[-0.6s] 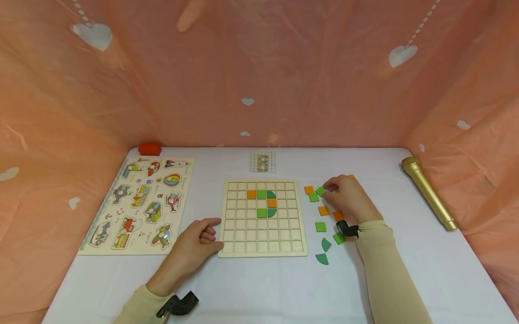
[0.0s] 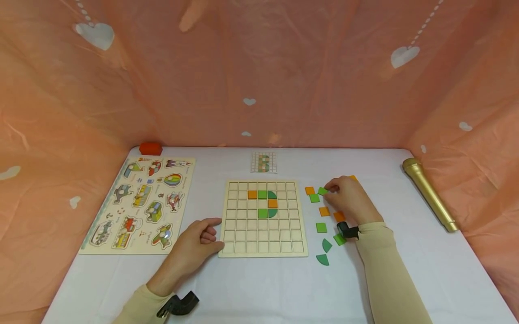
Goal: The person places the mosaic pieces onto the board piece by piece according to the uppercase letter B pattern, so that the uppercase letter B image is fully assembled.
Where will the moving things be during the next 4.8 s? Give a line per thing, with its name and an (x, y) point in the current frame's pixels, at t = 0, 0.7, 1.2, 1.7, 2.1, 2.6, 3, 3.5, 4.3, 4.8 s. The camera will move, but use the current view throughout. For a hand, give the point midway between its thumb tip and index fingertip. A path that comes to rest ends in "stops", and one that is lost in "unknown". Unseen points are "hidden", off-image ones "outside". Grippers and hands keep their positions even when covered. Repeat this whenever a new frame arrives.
light green square tile: (323, 191) (298, 192) (258, 199) (252, 203) stops
orange square tile: (339, 217) (339, 217) (339, 217) (339, 217) (339, 217) (339, 217) (339, 217) (339, 217) (339, 216) (313, 205)
right hand: (323, 193) (299, 194) (256, 201) (251, 204) (251, 205) (251, 204) (272, 203) (323, 211) (338, 217) (312, 207)

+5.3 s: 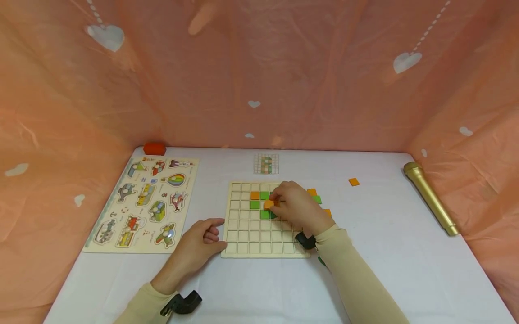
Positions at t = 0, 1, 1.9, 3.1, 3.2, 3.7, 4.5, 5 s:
orange square tile: (268, 204) (255, 214) stops
light green square tile: (318, 200) (318, 200) (318, 200) (317, 200) (316, 200) (316, 201) (275, 211) (256, 222)
right hand: (268, 206) (253, 216) (255, 215) (315, 201) (315, 202) (315, 204) (276, 213) (256, 225)

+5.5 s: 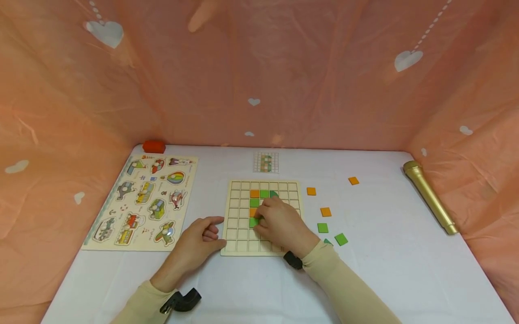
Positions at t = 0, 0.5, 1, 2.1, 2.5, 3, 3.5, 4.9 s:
orange square tile: (326, 212) (326, 212) hidden (325, 213) (309, 206) (274, 212) (265, 220) (264, 223)
right hand: (254, 224) (254, 224) (279, 211) (324, 214) (308, 208) (273, 214) (264, 223) (263, 226)

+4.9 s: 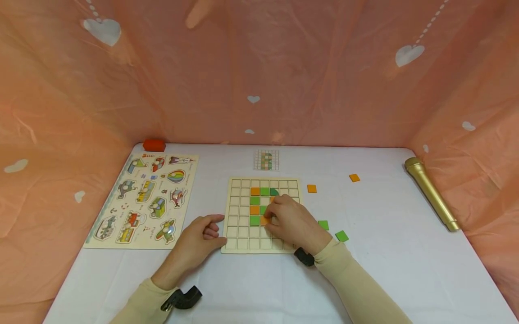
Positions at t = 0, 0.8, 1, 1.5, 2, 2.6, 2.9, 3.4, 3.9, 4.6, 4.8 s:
dark green quarter-circle tile: (328, 243) (328, 243) (328, 243) (323, 240) (323, 239) (321, 236) (308, 227) (277, 218) stops
right hand: (264, 224) (317, 227) (326, 236) (322, 240) (324, 241) (317, 238) (305, 230) (272, 221) stops

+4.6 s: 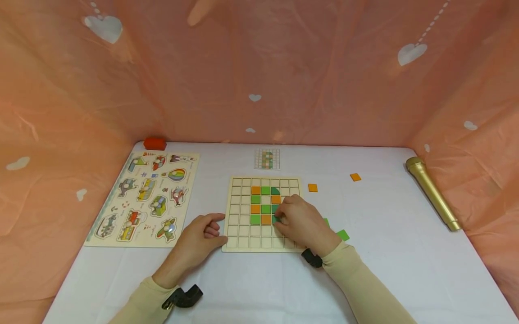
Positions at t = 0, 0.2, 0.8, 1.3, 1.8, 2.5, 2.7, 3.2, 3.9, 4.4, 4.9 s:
orange square tile: (313, 187) (313, 187) (313, 187) (313, 187) (312, 187) (309, 190) (296, 197) (261, 222) (254, 230) stops
right hand: (274, 222) (274, 222) (285, 213) (299, 203) (310, 191) (309, 192) (297, 199) (262, 225) (256, 231) stops

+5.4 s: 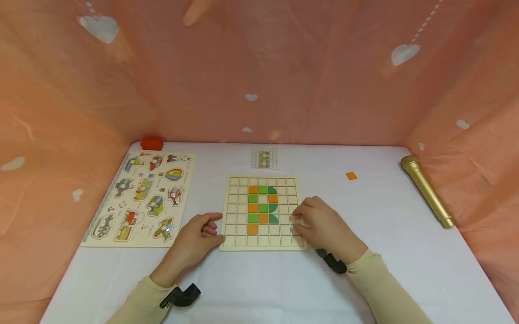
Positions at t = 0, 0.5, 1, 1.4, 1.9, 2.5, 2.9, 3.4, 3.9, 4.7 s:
light green square tile: (320, 221) (320, 221) (315, 219) (280, 218) (253, 235) (252, 240) stops
right hand: (292, 223) (321, 223) (317, 222) (283, 221) (254, 237) (255, 240) (255, 241) (254, 241) (264, 227) (354, 178)

